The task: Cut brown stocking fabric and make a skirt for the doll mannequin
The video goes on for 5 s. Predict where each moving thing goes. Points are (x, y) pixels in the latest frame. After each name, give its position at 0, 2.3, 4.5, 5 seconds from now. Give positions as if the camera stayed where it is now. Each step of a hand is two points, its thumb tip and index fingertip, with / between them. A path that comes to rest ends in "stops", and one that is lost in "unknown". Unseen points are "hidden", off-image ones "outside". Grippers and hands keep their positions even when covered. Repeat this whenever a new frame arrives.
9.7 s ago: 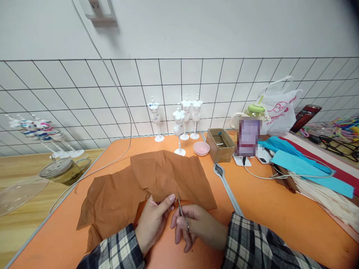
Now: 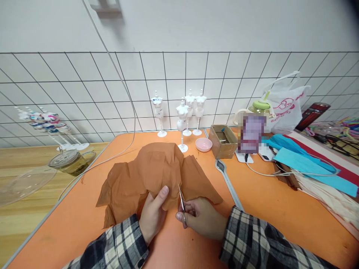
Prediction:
brown stocking fabric: (154, 178) (157, 179) (170, 197) (152, 207)
small metal scissors: (182, 204) (186, 206) (212, 196) (198, 198)
left hand: (168, 186)/(173, 178) (180, 191)/(178, 200) (154, 186)/(153, 190) unknown
right hand: (174, 218)/(181, 219) (178, 210)/(179, 217) (210, 201)/(212, 209) (198, 207)/(200, 211)

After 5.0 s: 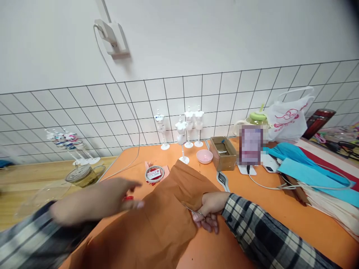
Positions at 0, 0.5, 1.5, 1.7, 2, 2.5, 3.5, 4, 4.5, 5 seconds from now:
brown stocking fabric: (153, 221) (174, 206) (175, 214) (175, 214) (174, 208) (174, 207) (171, 210) stops
small metal scissors: (196, 213) (202, 199) (206, 207) (203, 204) (203, 200) (200, 202) (195, 198) stops
right hand: (196, 223)/(199, 227) (203, 207)/(204, 214) (203, 214)/(205, 218) (202, 209)/(203, 217) (202, 202)/(201, 215) (198, 204)/(197, 218) (191, 200)/(195, 210) (192, 202)/(194, 209) stops

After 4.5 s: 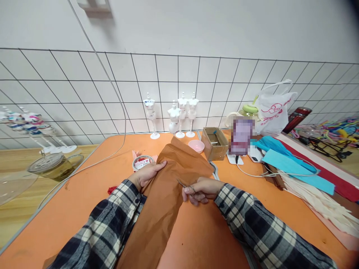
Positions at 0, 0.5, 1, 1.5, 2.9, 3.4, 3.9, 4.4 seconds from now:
small metal scissors: (187, 187) (187, 188) (186, 185) (186, 187) (185, 183) (184, 184) (183, 178) (183, 178)
right hand: (184, 190)/(185, 201) (184, 192)/(185, 199) (181, 187)/(182, 200) (183, 192)/(185, 198) (182, 187)/(182, 198) (179, 187)/(182, 196) (178, 181)/(182, 197) (176, 181)/(177, 199)

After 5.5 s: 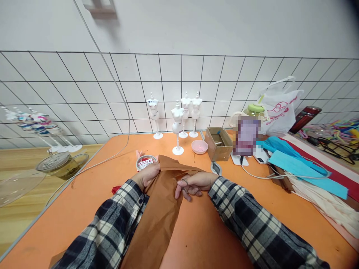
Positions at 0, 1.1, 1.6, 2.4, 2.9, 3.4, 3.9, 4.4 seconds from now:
small metal scissors: (185, 181) (190, 187) (185, 189) stops
left hand: (172, 166)/(177, 166) (161, 171)/(160, 169) (166, 180)/(171, 177) (171, 186)/(175, 177) (174, 192)/(179, 178) (173, 186)/(175, 177) (174, 186)/(174, 176) (170, 175)/(172, 170)
right hand: (177, 183)/(177, 199) (191, 197)/(186, 202) (181, 195)/(181, 198) (182, 193)/(179, 200) (180, 198)/(182, 201) (182, 196)/(181, 203) (180, 196)/(180, 205) (180, 198)/(180, 202)

